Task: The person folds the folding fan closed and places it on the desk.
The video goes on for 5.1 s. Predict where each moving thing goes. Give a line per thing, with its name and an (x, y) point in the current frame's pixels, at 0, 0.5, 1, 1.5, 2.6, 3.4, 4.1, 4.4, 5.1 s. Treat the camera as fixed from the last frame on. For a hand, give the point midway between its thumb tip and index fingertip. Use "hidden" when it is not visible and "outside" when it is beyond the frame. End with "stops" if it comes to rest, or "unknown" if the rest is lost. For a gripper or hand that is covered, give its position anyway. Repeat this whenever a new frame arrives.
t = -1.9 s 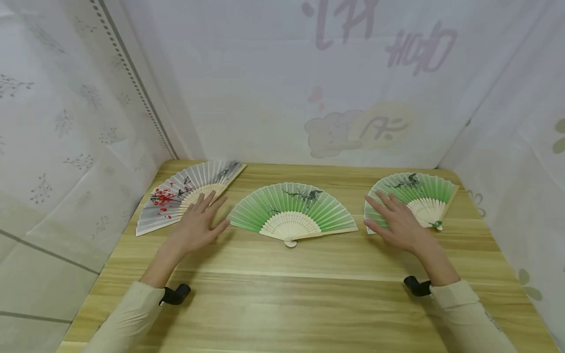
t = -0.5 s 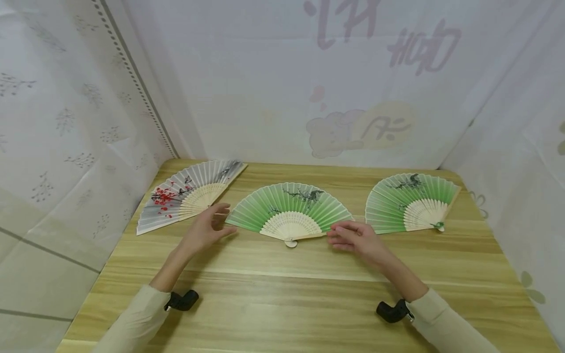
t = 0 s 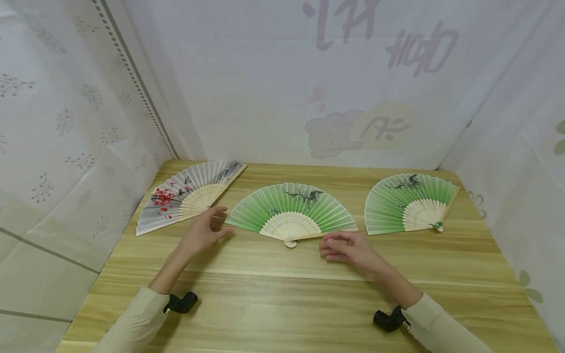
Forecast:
right hand: (319, 242) (314, 248) (310, 248) (308, 245) (308, 241) (307, 240) (308, 237) stops

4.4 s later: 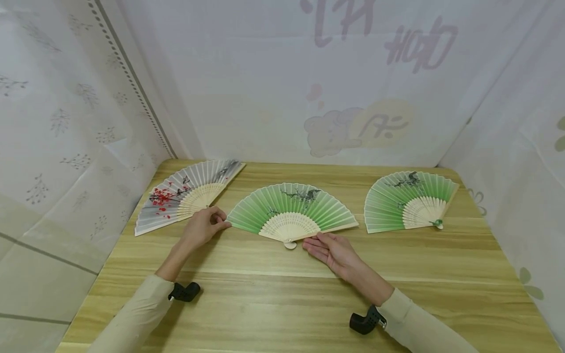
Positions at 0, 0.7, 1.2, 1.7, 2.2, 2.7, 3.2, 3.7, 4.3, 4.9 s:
green folding fan: (291, 211) (292, 208) (295, 199) (299, 190) (302, 188) (307, 178) (311, 173) (312, 174) (311, 176) (310, 178)
left hand: (218, 224) (219, 222) (220, 215) (222, 205) (225, 201) (233, 189) (240, 177) (244, 173) stops
right hand: (308, 235) (311, 233) (314, 227) (318, 219) (320, 218) (325, 207) (326, 201) (326, 200) stops

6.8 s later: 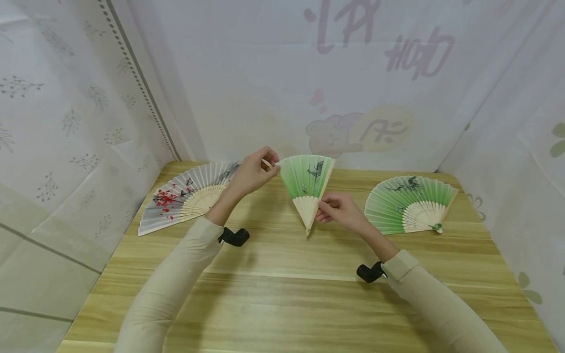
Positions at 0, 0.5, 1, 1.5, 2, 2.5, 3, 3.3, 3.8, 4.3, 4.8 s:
green folding fan: (305, 188) (303, 193) (301, 189) (301, 189) (302, 189) (301, 191) (301, 192) (301, 192) (300, 195) stops
left hand: (272, 166) (277, 166) (273, 161) (274, 159) (275, 159) (278, 160) (282, 159) (282, 160) (284, 162) (288, 169) (289, 166)
right hand: (311, 208) (307, 209) (305, 211) (302, 212) (301, 211) (300, 212) stops

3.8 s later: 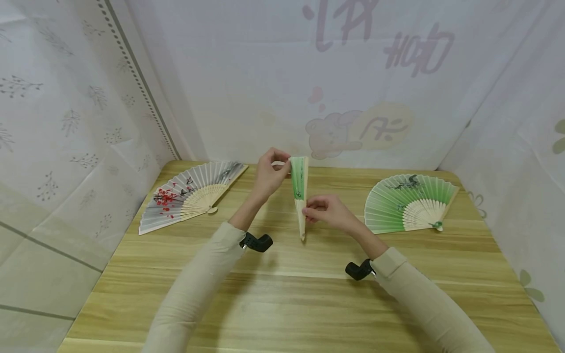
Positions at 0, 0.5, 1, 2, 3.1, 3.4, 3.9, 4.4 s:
green folding fan: (299, 193) (300, 198) (301, 196) (305, 199) (305, 208) stops
left hand: (283, 160) (287, 168) (289, 165) (295, 207) (295, 215) stops

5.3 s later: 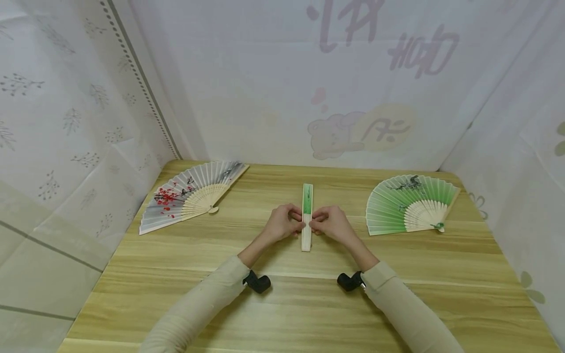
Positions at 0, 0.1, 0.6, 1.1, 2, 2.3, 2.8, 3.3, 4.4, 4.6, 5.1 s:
left hand: (297, 222) (296, 222) (294, 220) (274, 211) (234, 204) (222, 203) (195, 212) (166, 223) (132, 233) stops
right hand: (303, 222) (304, 222) (307, 219) (308, 209) (290, 197) (280, 195) (262, 195) (245, 198) (226, 200) stops

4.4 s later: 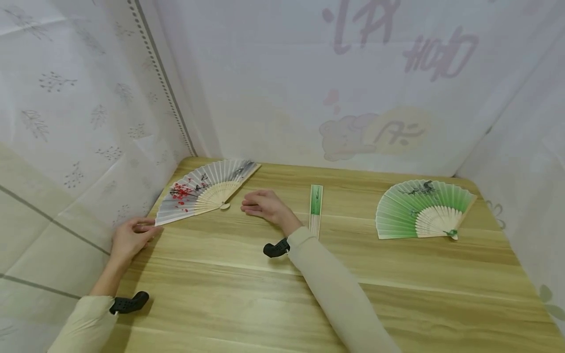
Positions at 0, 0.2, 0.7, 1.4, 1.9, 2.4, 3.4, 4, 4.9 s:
white folding fan with red blossoms: (205, 187) (205, 187) (204, 187) (205, 187) (206, 186) (206, 186) (206, 185) (208, 178) (226, 166)
left hand: (148, 225) (148, 225) (147, 223) (148, 223) (148, 223) (148, 222) (148, 226) (151, 224) (163, 211)
right hand: (238, 197) (235, 197) (234, 197) (232, 195) (226, 193) (223, 191) (224, 194) (226, 185) (247, 182)

